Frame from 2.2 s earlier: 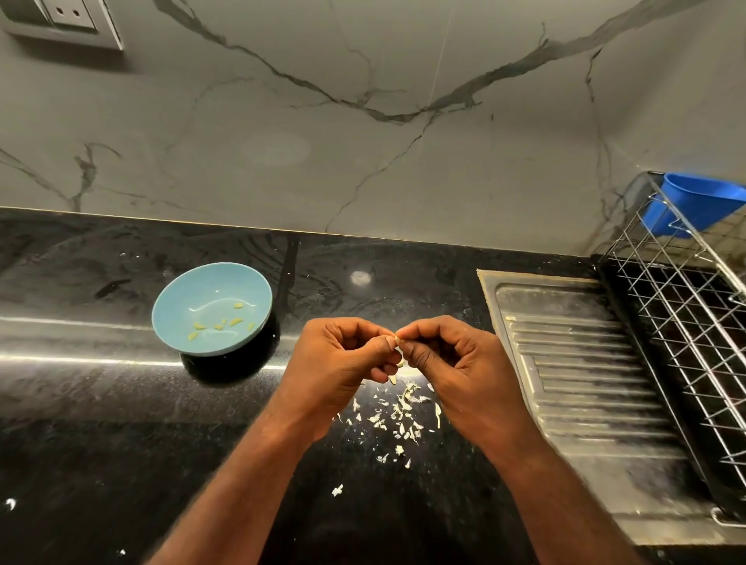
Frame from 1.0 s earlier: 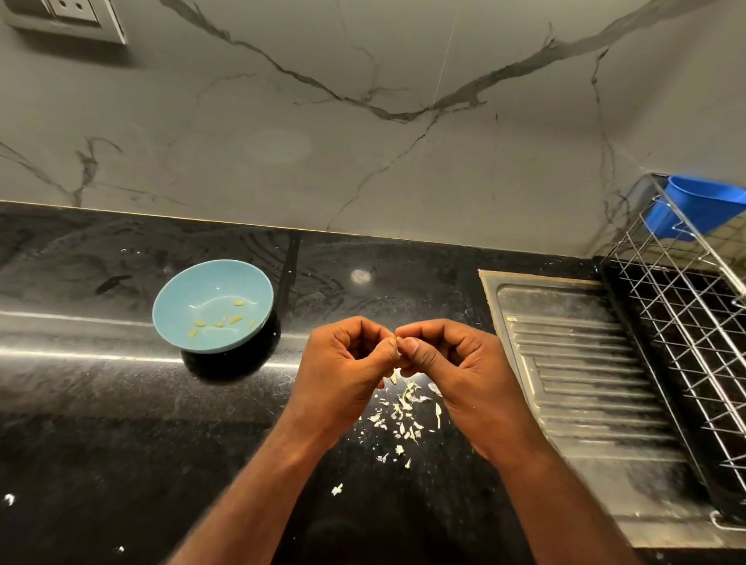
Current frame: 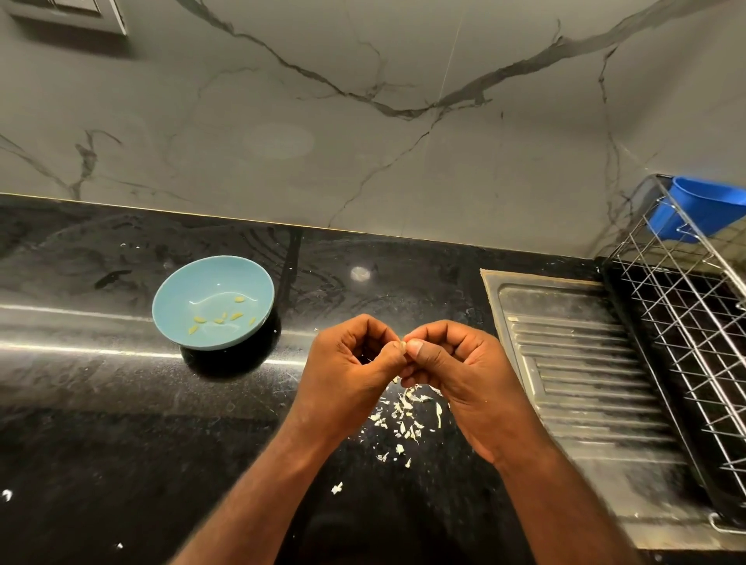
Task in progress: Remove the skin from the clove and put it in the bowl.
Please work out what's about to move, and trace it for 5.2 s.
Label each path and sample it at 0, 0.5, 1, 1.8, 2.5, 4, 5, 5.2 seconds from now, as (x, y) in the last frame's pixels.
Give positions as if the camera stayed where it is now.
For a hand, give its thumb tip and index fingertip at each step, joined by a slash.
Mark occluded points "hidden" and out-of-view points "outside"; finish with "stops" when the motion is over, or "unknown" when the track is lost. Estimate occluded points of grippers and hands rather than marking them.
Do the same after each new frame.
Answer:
small garlic clove: (403, 345) (422, 333) (424, 335) (416, 341) (413, 338) (406, 333) (425, 337) (421, 337)
left hand: (418, 345)/(404, 353) (384, 334)/(387, 352) (411, 344)/(426, 337) (422, 345)/(422, 345) (417, 345)/(419, 340) (410, 338)/(409, 339) (406, 339)/(393, 359) (397, 349)/(398, 343)
right hand: (411, 346)/(400, 344) (429, 335)/(419, 327) (431, 341)/(425, 328) (425, 343)/(416, 336) (420, 341)/(411, 332) (404, 343)/(408, 308) (433, 344)/(425, 326) (421, 343)/(418, 326)

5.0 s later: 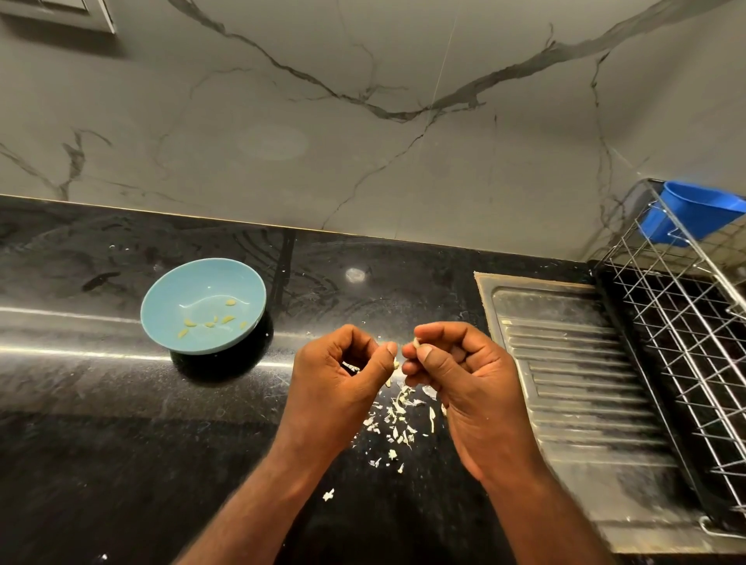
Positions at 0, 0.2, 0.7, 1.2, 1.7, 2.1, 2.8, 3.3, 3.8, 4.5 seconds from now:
small garlic clove: (416, 343) (412, 343) (401, 352) (392, 345) (391, 342) (383, 337) (385, 345) (379, 341) stops
left hand: (398, 344)/(384, 366) (389, 354)/(390, 349) (401, 350)/(405, 356) (403, 349)/(397, 356) (390, 350)/(393, 331) (378, 342)/(389, 336) (382, 340)/(392, 341) (375, 334)/(391, 333) (377, 337)/(393, 336) (373, 336)/(383, 337)
right hand: (424, 350)/(417, 331) (412, 349)/(410, 331) (400, 355)/(400, 344) (401, 352)/(392, 342) (402, 342)/(383, 350) (404, 331)/(394, 355) (384, 348)/(384, 348) (377, 350)/(376, 340) (382, 348)/(382, 345) (386, 344)/(383, 346)

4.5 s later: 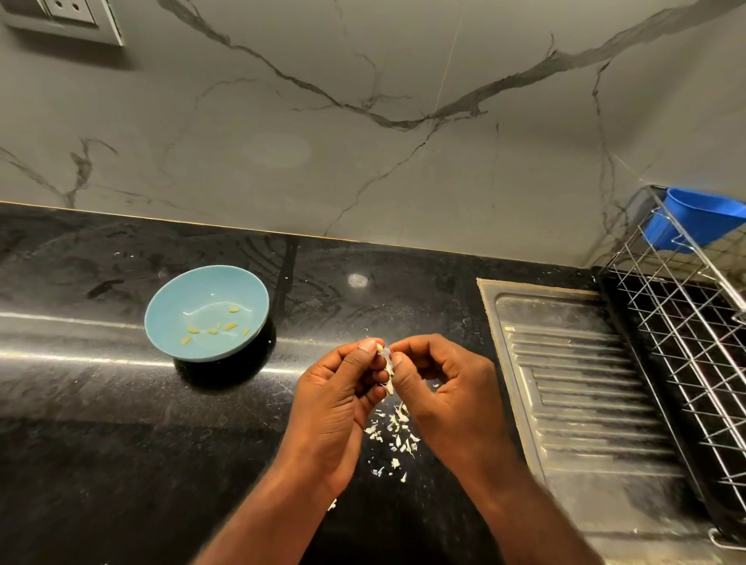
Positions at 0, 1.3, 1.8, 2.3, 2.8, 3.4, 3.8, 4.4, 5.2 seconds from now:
small garlic clove: (380, 347) (390, 352) (390, 351) (338, 345) (217, 316) hidden hidden (250, 323) (250, 323)
left hand: (376, 345)/(386, 346) (385, 350)/(395, 348) (382, 357)/(396, 353) (334, 346)/(336, 344) (217, 313)/(213, 317) (212, 322)/(213, 316) (233, 328)/(246, 331) (330, 395)/(345, 387) (307, 379)/(317, 389)
right hand: (388, 353)/(385, 355) (386, 363)/(387, 370) (399, 361)/(395, 365) (392, 363)/(386, 379) (334, 371)/(330, 385) (358, 377)/(357, 388) (373, 383)/(375, 388) (411, 407)/(421, 403) (330, 419)/(330, 409)

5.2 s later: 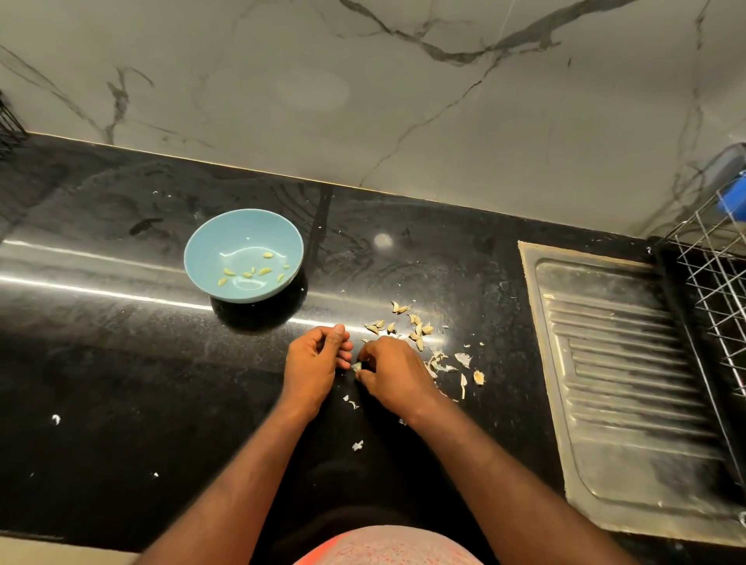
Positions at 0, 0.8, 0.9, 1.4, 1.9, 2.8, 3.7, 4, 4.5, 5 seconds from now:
garlic clove with papery skin: (357, 368) (404, 353) (409, 349) (421, 335) (429, 332) (451, 317) (490, 282) (519, 251) (540, 266) (527, 270)
left hand: (340, 328)/(349, 338) (400, 351)/(403, 351) (405, 352)/(409, 343) (414, 341)/(414, 333) (428, 334)/(428, 331) (444, 319)/(447, 310) (471, 283)/(478, 271) (495, 257)/(499, 244) (511, 260)/(526, 258) (490, 261)/(507, 260)
right hand: (360, 368)/(360, 359) (402, 358)/(405, 345) (403, 353)/(407, 344) (422, 339)/(422, 328) (430, 335)/(428, 324) (443, 317)/(444, 323) (478, 275)/(483, 285) (514, 253)/(508, 258) (520, 263)/(515, 268) (539, 279)/(525, 283)

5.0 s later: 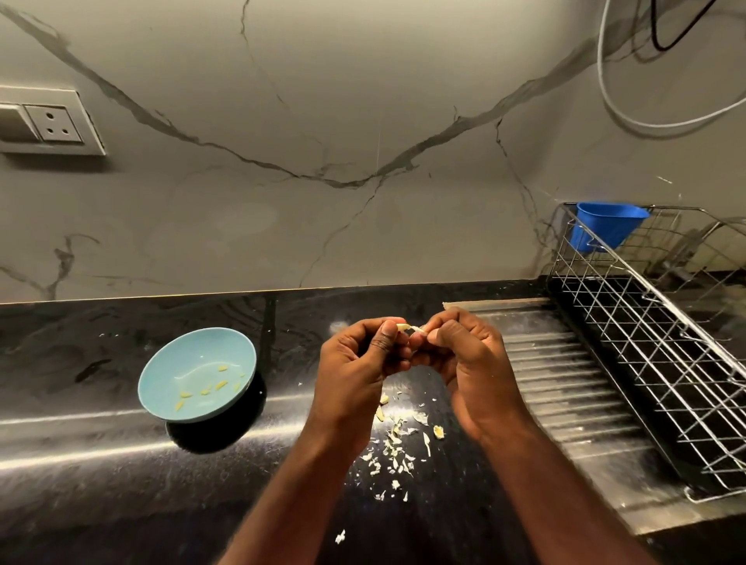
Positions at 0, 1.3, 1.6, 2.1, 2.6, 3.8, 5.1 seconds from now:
garlic clove with papery skin: (406, 327) (383, 332) (382, 333) (370, 334) (372, 342) (382, 344) (377, 338)
left hand: (393, 326)/(407, 323) (372, 328)/(389, 332) (370, 329)/(383, 332) (363, 329)/(369, 331) (362, 336)/(374, 332) (384, 345)/(385, 346) (376, 342)/(381, 340)
right hand: (432, 330)/(421, 336) (396, 335)/(395, 332) (391, 351)/(403, 346) (407, 347)/(401, 324) (400, 344)/(399, 337) (391, 347)/(387, 341) (386, 345)/(381, 336)

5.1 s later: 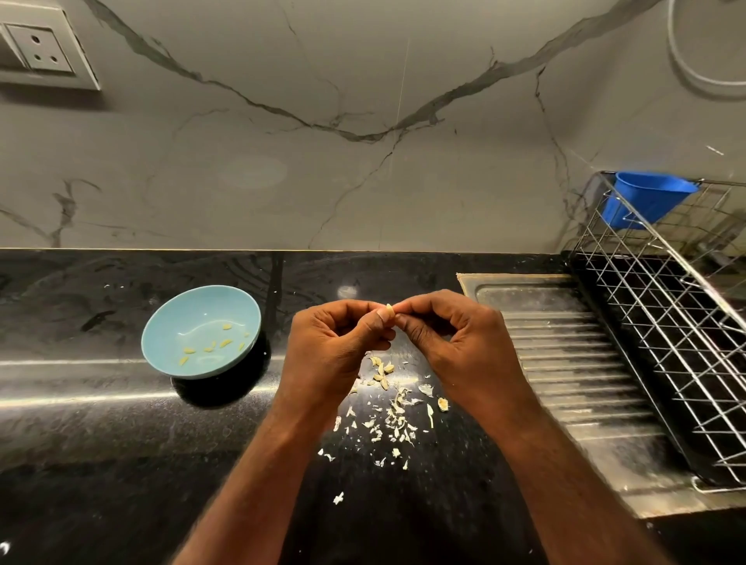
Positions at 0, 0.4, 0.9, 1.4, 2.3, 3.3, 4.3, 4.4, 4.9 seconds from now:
garlic clove with papery skin: (388, 309) (386, 316) (388, 310) (393, 313) (400, 312) (393, 317) (400, 317) (401, 317) (394, 320)
left hand: (387, 313)/(392, 311) (391, 321)/(386, 323) (385, 309)/(386, 314) (389, 310)/(392, 307) (398, 315)/(402, 309) (384, 311)/(391, 303) (397, 322)/(405, 309) (399, 324)/(407, 310) (391, 329)/(400, 312)
right hand: (397, 317)/(392, 306) (392, 323)/(389, 312) (393, 316)/(388, 310) (394, 316)/(392, 309) (395, 310)/(402, 313) (390, 318)/(391, 316) (407, 304)/(406, 310) (409, 301)/(408, 308) (434, 292)/(423, 302)

